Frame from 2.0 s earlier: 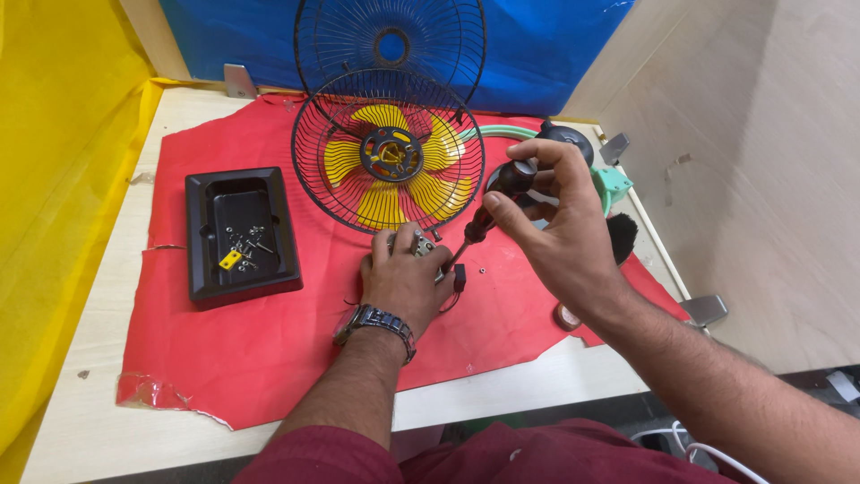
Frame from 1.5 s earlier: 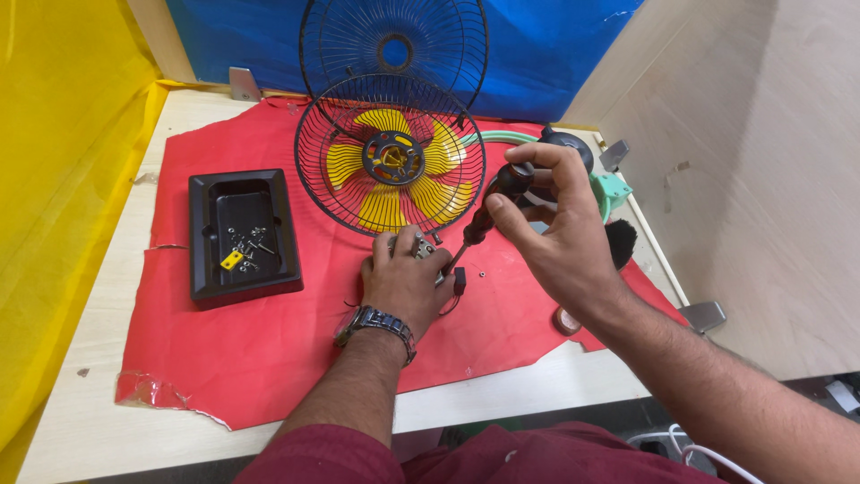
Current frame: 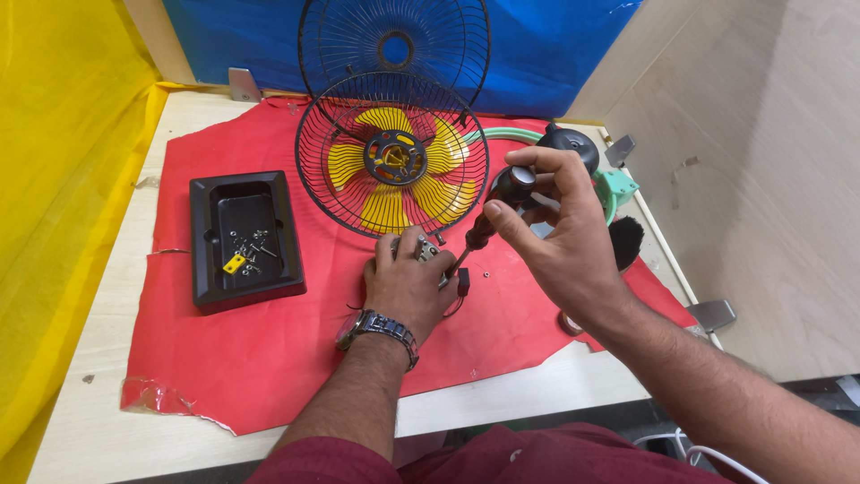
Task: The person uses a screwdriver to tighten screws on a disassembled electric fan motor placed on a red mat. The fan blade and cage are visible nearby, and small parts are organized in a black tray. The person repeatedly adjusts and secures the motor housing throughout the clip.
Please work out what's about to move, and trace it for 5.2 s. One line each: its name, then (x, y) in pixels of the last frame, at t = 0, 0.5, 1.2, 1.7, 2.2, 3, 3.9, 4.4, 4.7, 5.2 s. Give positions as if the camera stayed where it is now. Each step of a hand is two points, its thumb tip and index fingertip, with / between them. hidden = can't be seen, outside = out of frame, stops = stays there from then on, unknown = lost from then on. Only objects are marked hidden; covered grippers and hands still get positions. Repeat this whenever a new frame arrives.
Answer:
black-handled screwdriver: (484, 227) (483, 228) (484, 225) (485, 227) (494, 226) (525, 218) (514, 213) (507, 219) (503, 225) (501, 226)
left hand: (454, 289)/(451, 268) (455, 288)/(450, 268) (454, 290)/(450, 270) (455, 303)/(453, 263) (450, 302)/(451, 269) (456, 288)/(459, 238) (430, 309)/(453, 233) (456, 296)/(452, 260) (454, 293)/(454, 260) (452, 288)/(456, 262)
right hand: (494, 209)/(513, 163) (491, 211)/(510, 166) (497, 207)/(510, 159) (506, 215)/(524, 153) (482, 236)/(489, 205) (517, 208)/(523, 184) (509, 211)/(525, 167) (501, 216)/(518, 166) (499, 223)/(510, 185) (498, 224)/(508, 185)

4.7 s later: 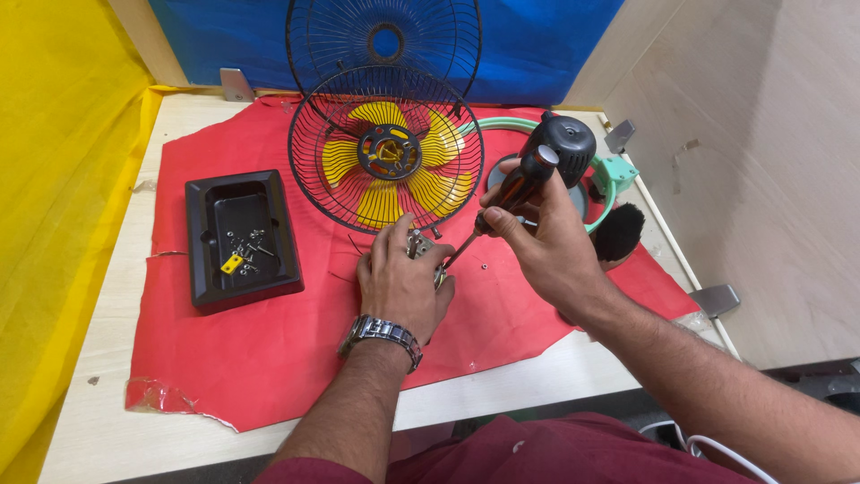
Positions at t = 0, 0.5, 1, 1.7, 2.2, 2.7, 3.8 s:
right hand: (490, 213)/(500, 174) (489, 215)/(499, 175) (484, 219)/(490, 175) (497, 192)/(511, 165) (499, 195)/(496, 136) (507, 183)/(513, 137) (503, 189)/(523, 148)

